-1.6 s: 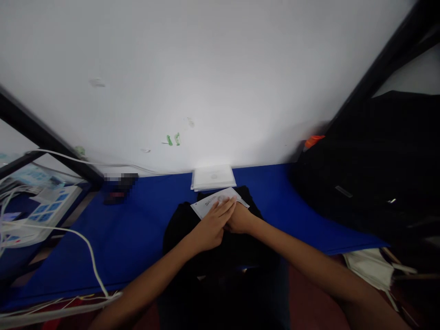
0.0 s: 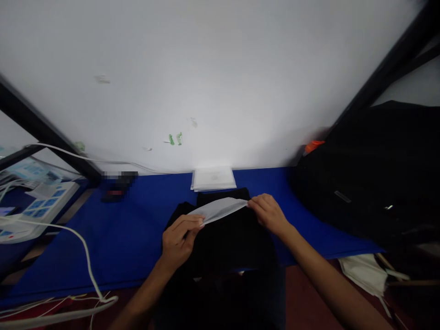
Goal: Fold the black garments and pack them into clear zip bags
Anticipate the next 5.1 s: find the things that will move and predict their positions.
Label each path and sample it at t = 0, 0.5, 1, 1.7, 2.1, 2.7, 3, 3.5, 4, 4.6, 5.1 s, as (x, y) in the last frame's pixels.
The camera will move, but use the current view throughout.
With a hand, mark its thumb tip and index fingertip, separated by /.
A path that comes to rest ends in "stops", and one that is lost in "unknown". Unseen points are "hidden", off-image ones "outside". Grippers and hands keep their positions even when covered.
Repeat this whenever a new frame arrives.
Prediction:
frosted zip bag with logo: (219, 210) (219, 214) (254, 175) stops
black garment: (223, 255) (223, 255) (223, 255) (220, 242) (222, 225) (222, 227) (219, 229) (218, 228) (218, 227) (226, 225) (225, 226)
left hand: (201, 224)/(205, 227) (206, 234)/(211, 232) (196, 269)/(194, 264) (185, 232)/(188, 230) (204, 200)/(204, 195) (190, 219)/(191, 215) (183, 213)/(181, 203) (177, 233)/(178, 238) (176, 232)/(175, 228) (211, 229)/(206, 209) (202, 229)/(194, 227)
right hand: (252, 208)/(243, 206) (243, 210)/(229, 203) (271, 187)/(258, 179) (255, 236)/(250, 236) (241, 193)/(237, 187) (260, 225)/(256, 216) (250, 218)/(246, 211) (250, 219)/(246, 215) (254, 216)/(250, 215) stops

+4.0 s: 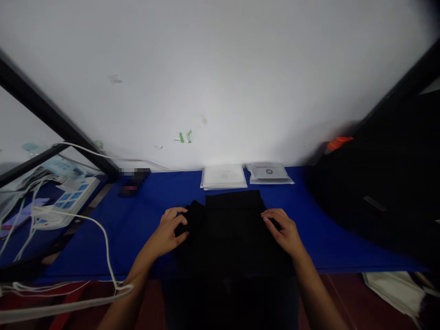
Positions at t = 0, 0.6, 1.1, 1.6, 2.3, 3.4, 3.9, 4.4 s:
frosted zip bag with logo: hidden hidden hidden hidden hidden (235, 197) (228, 199) (230, 208)
black garment: (228, 230) (236, 229) (235, 230) (248, 229) (248, 232) (243, 227) (244, 222) (237, 217)
left hand: (186, 230)/(185, 226) (221, 231)/(215, 210) (211, 229)/(203, 226) (226, 239)/(234, 232) (238, 226)/(239, 216) (220, 224)/(239, 206) (224, 229)/(244, 204) (224, 244)/(250, 217)
right hand: (266, 219)/(262, 218) (266, 218)/(263, 218) (266, 219)/(262, 219) (266, 220)/(262, 220) (256, 239)/(244, 228) (249, 225)/(235, 216) (241, 212)/(234, 204) (231, 228)/(221, 216)

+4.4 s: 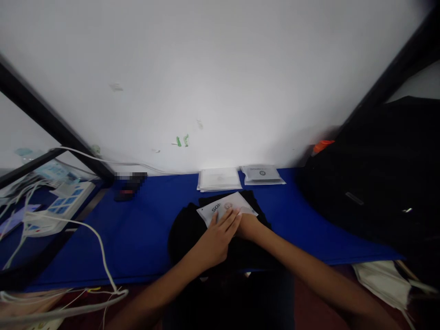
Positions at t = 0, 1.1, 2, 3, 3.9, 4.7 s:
frosted zip bag with logo: (226, 207) (228, 209) (232, 198) (261, 169) stops
black garment: hidden hidden (228, 247) (220, 246) (229, 230) (225, 231)
left hand: (221, 242)/(244, 214) (215, 234)/(223, 236) (206, 234)/(211, 226) (188, 244)/(191, 242) (206, 222)/(207, 222) (182, 214)/(180, 210)
right hand: (227, 227)/(218, 216) (224, 236)/(222, 237) (253, 197)/(240, 189) (256, 254)/(245, 240) (257, 206)/(253, 205) (265, 214)/(264, 217)

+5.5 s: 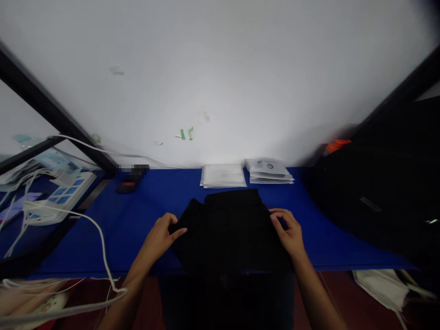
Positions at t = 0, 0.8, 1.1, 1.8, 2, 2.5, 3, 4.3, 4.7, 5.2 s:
frosted zip bag with logo: hidden hidden hidden hidden hidden (226, 174) (234, 186) (231, 212) (230, 217) (232, 220)
black garment: (229, 232) (238, 232) (232, 232) (251, 230) (254, 227) (257, 246) (258, 244) (235, 231) stops
left hand: (185, 227)/(178, 226) (212, 221)/(210, 210) (189, 221)/(184, 218) (242, 238)/(243, 225) (242, 229)/(246, 221) (216, 182)/(217, 180) (215, 192)/(224, 193) (220, 245)/(245, 216) (220, 255)/(247, 224) (214, 240)/(221, 243)
right hand: (272, 216)/(271, 218) (273, 216)/(272, 218) (273, 217)/(272, 219) (273, 218)/(271, 220) (261, 233)/(261, 213) (266, 255)/(263, 255) (276, 249)/(253, 244) (232, 226)/(228, 213) (228, 235)/(219, 221) (235, 237)/(229, 228)

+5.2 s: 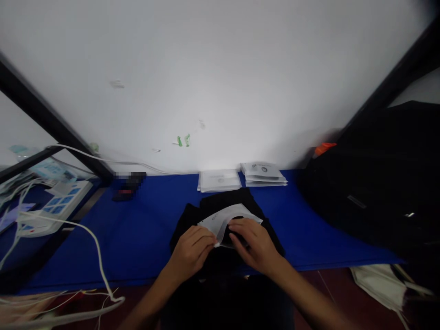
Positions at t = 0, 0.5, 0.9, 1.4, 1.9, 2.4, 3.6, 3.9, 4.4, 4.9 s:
frosted zip bag with logo: (228, 221) (235, 215) (226, 222) (251, 178) (263, 169) (265, 168) stops
black garment: (233, 228) (244, 213) hidden hidden hidden hidden hidden hidden hidden hidden
black garment: hidden hidden (228, 246) (228, 246) (228, 246) (228, 246) (232, 245) (233, 240) (231, 231) (235, 232)
left hand: (211, 241)/(218, 244) (225, 240)/(227, 243) (209, 236)/(209, 240) (203, 237)/(207, 229) (209, 264)/(208, 231) (201, 250)/(207, 247) (184, 250)/(183, 255) (195, 232)/(184, 238) (208, 209)/(205, 202) (205, 209)/(208, 210)
right hand: (231, 237)/(226, 229) (224, 244)/(225, 241) (254, 217)/(252, 212) (268, 186)/(252, 171) (258, 179)/(258, 170) (254, 181)/(252, 170) (281, 240)/(276, 237) (266, 210)/(264, 207) (249, 201)/(243, 195) (257, 202)/(256, 203)

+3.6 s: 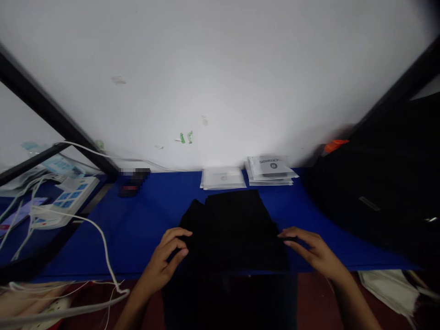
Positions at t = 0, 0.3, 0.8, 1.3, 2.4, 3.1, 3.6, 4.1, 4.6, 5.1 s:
black garment: (232, 247) (234, 242) (233, 231) (237, 234) (228, 240) (225, 241) (232, 241) (231, 239) (225, 237) (224, 237)
left hand: (185, 249)/(185, 253) (197, 230)/(185, 236) (210, 207)/(208, 200) (207, 207)/(210, 209) (192, 246)/(192, 242) (177, 224)/(175, 217) (195, 208)/(186, 199) (197, 227)/(193, 211) (168, 220)/(165, 211) (165, 214)/(167, 211)
right hand: (285, 242)/(279, 238) (270, 210)/(267, 206) (252, 200)/(246, 194) (261, 201)/(260, 202) (258, 225)/(254, 216) (265, 221)/(264, 214) (267, 219)/(266, 215) stops

